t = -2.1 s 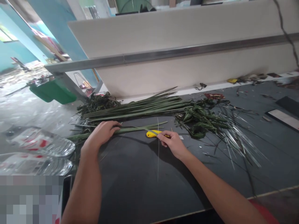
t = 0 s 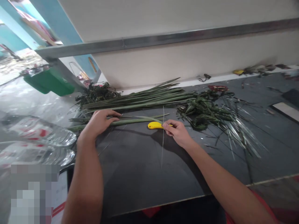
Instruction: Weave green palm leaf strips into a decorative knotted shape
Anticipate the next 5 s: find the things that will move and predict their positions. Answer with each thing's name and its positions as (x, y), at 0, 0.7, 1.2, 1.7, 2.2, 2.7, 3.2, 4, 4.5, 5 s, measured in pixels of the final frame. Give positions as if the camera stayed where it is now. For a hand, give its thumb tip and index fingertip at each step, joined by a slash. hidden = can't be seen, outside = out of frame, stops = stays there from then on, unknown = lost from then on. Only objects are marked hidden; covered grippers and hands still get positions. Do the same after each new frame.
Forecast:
long green palm leaf strip with thin pale rib: (127, 116) (127, 113) (128, 114) (128, 116) (128, 117) (133, 122) (135, 121) (130, 121) (131, 122) (133, 123)
left hand: (120, 118)/(121, 117) (118, 116)/(122, 114) (116, 117)/(123, 115) (120, 119)/(121, 117) (119, 119)/(122, 118) (141, 123)/(143, 123) (140, 122)/(142, 123) (127, 119)/(128, 120) (130, 121)/(132, 121) (131, 120)/(135, 121)

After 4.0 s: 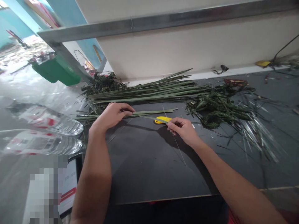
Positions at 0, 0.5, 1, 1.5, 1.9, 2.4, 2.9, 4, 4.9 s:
long green palm leaf strip with thin pale rib: (136, 114) (138, 116) (139, 116) (139, 117) (133, 116) (138, 111) (141, 111) (130, 113) (129, 111)
left hand: (133, 112)/(134, 113) (136, 114)/(138, 114) (138, 113)/(141, 115) (136, 116)/(144, 114) (120, 115)/(127, 114) (136, 111)/(135, 112) (141, 112)/(145, 112) (116, 110)/(123, 103) (114, 107)/(120, 101)

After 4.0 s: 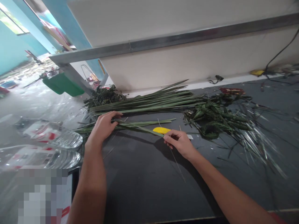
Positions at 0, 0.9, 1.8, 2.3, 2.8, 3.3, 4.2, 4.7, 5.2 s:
long green palm leaf strip with thin pale rib: (128, 125) (127, 124) (124, 122) (124, 124) (122, 124) (128, 124) (126, 126) (129, 123) (129, 122)
right hand: (163, 137)/(165, 141) (163, 138)/(165, 142) (163, 138)/(166, 142) (162, 140)/(165, 143) (162, 140)/(165, 144) (166, 136)/(168, 139) (167, 136)/(168, 139) (171, 133)/(172, 136) (172, 133)/(173, 137)

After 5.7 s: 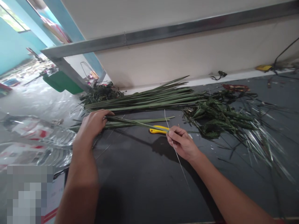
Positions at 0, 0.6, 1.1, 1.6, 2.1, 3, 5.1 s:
long green palm leaf strip with thin pale rib: (124, 120) (123, 121) (120, 120) (117, 121) (109, 122) (111, 123) (109, 171)
left hand: (105, 119)/(113, 114) (103, 120)/(112, 112) (99, 116)/(109, 110) (91, 115)/(100, 112) unknown
right hand: (169, 132)/(171, 137) (170, 134)/(171, 137) (173, 134)/(175, 137) (173, 134)/(176, 137) (173, 135)/(175, 137) (170, 136)/(171, 139) (180, 131)/(182, 133)

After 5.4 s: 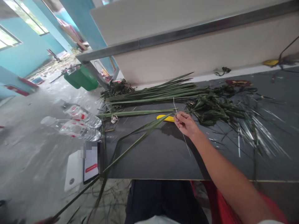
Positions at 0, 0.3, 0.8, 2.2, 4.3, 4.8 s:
long green palm leaf strip with thin pale rib: (121, 156) (120, 159) (125, 148) (126, 148) (128, 161) (131, 158)
right hand: (177, 116)/(178, 118) (176, 117)/(177, 119) (174, 119)/(175, 121) stops

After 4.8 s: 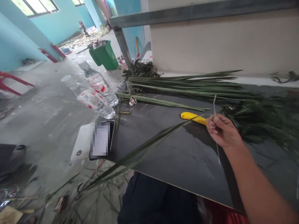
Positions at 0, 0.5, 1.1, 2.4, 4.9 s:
long green palm leaf strip with thin pale rib: (143, 148) (140, 154) (142, 150) (146, 155) (205, 110)
right hand: (212, 119)/(213, 123) (204, 123)/(205, 125) (204, 122)/(204, 123) (204, 122)/(204, 123) (212, 113)/(206, 116)

